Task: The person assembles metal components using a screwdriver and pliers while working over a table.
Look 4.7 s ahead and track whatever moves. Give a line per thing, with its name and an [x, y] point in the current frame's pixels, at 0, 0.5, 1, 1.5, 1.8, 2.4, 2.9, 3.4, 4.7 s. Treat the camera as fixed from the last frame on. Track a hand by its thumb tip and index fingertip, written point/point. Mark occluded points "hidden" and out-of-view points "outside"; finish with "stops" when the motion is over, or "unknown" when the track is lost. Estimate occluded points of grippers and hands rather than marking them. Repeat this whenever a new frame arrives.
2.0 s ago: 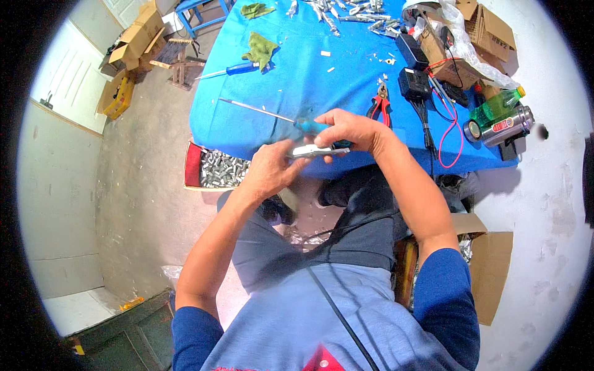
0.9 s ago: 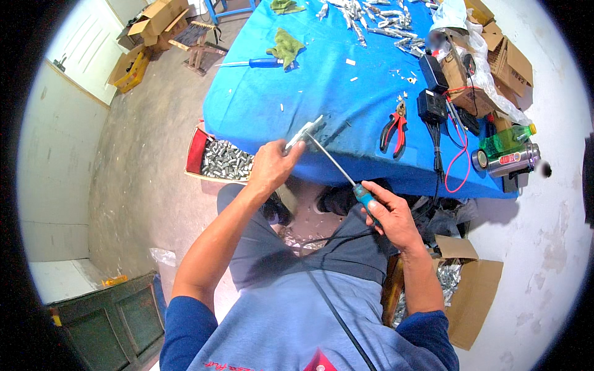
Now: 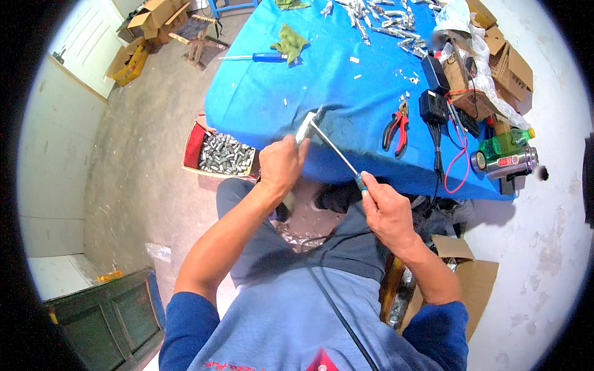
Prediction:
teal-handled screwdriver: [351, 167] [355, 165] [361, 155] [359, 149] [351, 155] [356, 150] [362, 149] [370, 138] [349, 153]
left hand: [307, 141]/[291, 151] [305, 141]/[287, 150] [307, 139]/[295, 157] [311, 138]/[298, 154] [305, 139]/[292, 157] [302, 138]/[290, 155] [306, 148]/[292, 168] [301, 141]/[295, 167] [304, 139]/[291, 156]
right hand: [365, 195]/[365, 174] [374, 189]/[367, 172] [387, 177]/[376, 161] [383, 165]/[372, 155] [370, 176]/[366, 159] [378, 156]/[368, 153] [388, 158]/[378, 151] [401, 151]/[392, 142] [372, 163]/[364, 157]

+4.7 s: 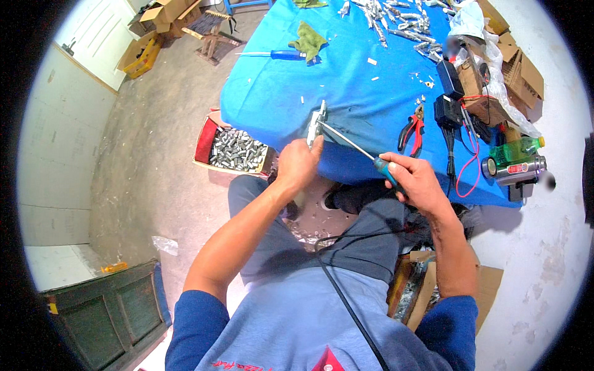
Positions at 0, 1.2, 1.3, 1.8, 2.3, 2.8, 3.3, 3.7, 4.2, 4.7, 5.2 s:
teal-handled screwdriver: [367, 154] [375, 95] [367, 98] stops
silver cylindrical metal component: [314, 128] [304, 146] [306, 152] [309, 176] [291, 180] [352, 200] [379, 222] [375, 233] [364, 236] [355, 234] [371, 231]
slim metal lever bracket: hidden [319, 127] [321, 132] [323, 169] [339, 190] [381, 264] hidden hidden hidden hidden hidden
small white plastic insert: hidden hidden hidden hidden hidden hidden hidden hidden [348, 253] [357, 253] [366, 253]
left hand: [322, 138]/[307, 155] [311, 158]/[299, 167] [314, 163]/[304, 173] [309, 179]/[315, 198] [287, 175]/[300, 197] [347, 203]/[340, 220] [376, 226]/[360, 243] [369, 227]/[358, 256] [341, 231]/[348, 255] [338, 241]/[337, 261] [339, 242]/[336, 259]
right hand: [389, 165]/[380, 159] [365, 108]/[380, 97] [334, 124]/[333, 132] [323, 159]/[320, 167] [351, 173]/[341, 172] [393, 253]/[381, 250] [441, 288]/[434, 283] [394, 227]/[374, 213] [382, 226]/[368, 214] [371, 232]/[356, 219] [372, 245]/[356, 243]

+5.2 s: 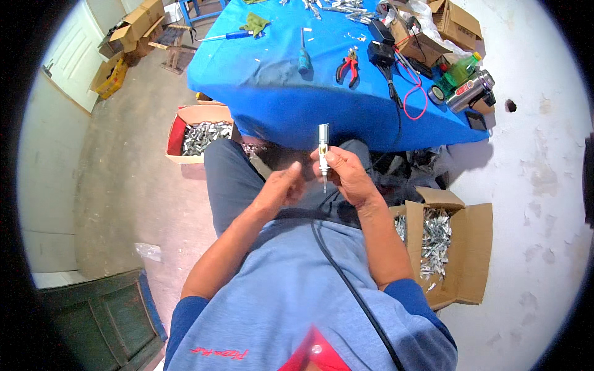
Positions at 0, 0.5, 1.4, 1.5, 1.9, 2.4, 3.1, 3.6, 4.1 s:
silver cylindrical metal component: [323, 141] [308, 183] [307, 200] [308, 200] [311, 206] [304, 193] [302, 172] [303, 158] [305, 167]
small white plastic insert: [324, 166] [326, 195] hidden hidden hidden hidden [313, 170] [318, 153] [451, 206]
left hand: [297, 163]/[299, 188] [301, 181]/[294, 193] [316, 211]/[308, 209] [315, 211]/[306, 206] [319, 213]/[308, 204] [320, 198]/[304, 206] [309, 175]/[304, 178] [312, 157]/[310, 168] [320, 162]/[309, 176]
right hand: [327, 153]/[313, 159] [322, 189]/[315, 201] [321, 200]/[329, 194] [325, 199]/[330, 195] [326, 207]/[328, 199] [318, 195]/[323, 187] [312, 175]/[320, 170] [318, 157]/[314, 158] [445, 203]/[453, 203]

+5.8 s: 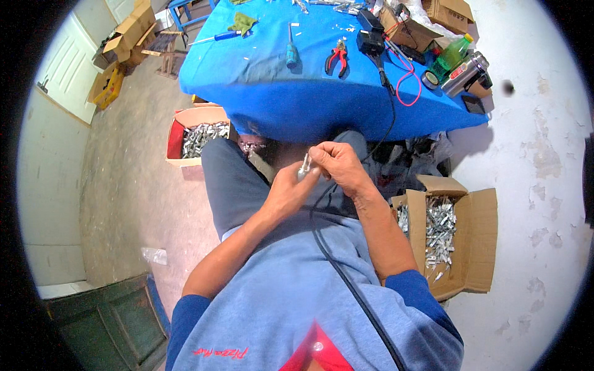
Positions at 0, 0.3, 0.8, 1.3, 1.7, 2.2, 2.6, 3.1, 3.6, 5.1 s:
red and black pliers: [338, 57] [338, 57] [335, 56] [362, 155] [332, 210] [330, 209] [330, 208] [327, 206] [323, 212] [320, 210]
silver cylindrical metal component: [303, 168] [294, 164] [292, 159] [282, 168] [293, 179] [293, 181] [298, 184] [298, 180] stops
left hand: [317, 170]/[315, 177] [310, 165]/[306, 172] [308, 158]/[304, 171] [296, 168]/[296, 175] [305, 180]/[300, 183] [303, 185]/[300, 187] [303, 192]/[304, 189] [300, 188]/[303, 181] [303, 184]/[297, 184] [306, 178]/[295, 184]
right hand: [312, 150]/[311, 163] [343, 78]/[350, 77] [325, 69]/[341, 67] [381, 168]/[349, 151] [351, 228]/[330, 219] [353, 225]/[332, 222] [352, 224]/[333, 222] [344, 225]/[332, 224] [336, 231]/[320, 222] [333, 230]/[322, 229]

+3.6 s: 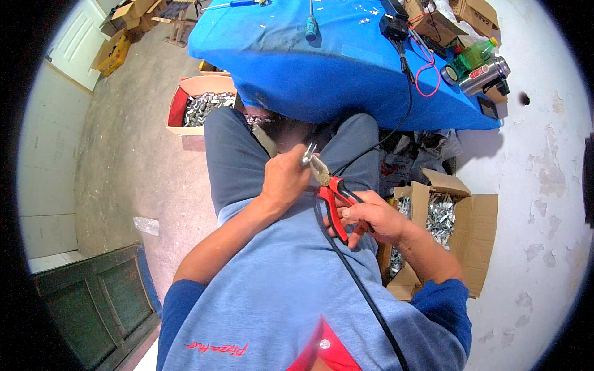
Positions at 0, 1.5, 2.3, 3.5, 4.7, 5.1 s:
right hand: [343, 215]/[326, 203] [341, 214]/[327, 212] [339, 213]/[328, 217] [340, 216]/[326, 214] [341, 210]/[332, 214] [338, 216]/[326, 207]

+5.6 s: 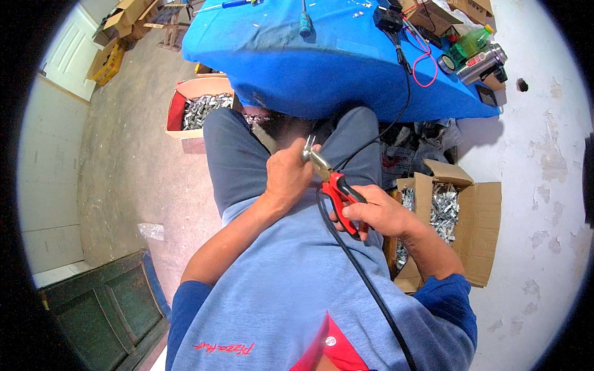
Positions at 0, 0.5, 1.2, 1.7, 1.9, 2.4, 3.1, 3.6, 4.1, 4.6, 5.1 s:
red and black pliers: [335, 188] [337, 190] [336, 188] [336, 188] [337, 189] [339, 190] [343, 189] [341, 190] [346, 189] [346, 180] [356, 177]
left hand: [319, 150]/[305, 157] [318, 151]/[306, 158] [319, 150]/[305, 157] [318, 152]/[305, 159] [318, 153]/[308, 157] [324, 160]/[320, 164] [321, 161]/[319, 161] [323, 162]/[318, 161] [320, 166]/[320, 161] [321, 164]/[317, 164] [321, 161]/[314, 165]
right hand: [344, 212]/[340, 217] [348, 214]/[332, 202] [345, 211]/[337, 214] [348, 209]/[338, 211] [350, 210]/[339, 211] [356, 209]/[338, 205] [358, 209]/[345, 208] [355, 213]/[345, 215] [360, 204]/[348, 206] [358, 198]/[356, 182] [368, 202]/[351, 189]

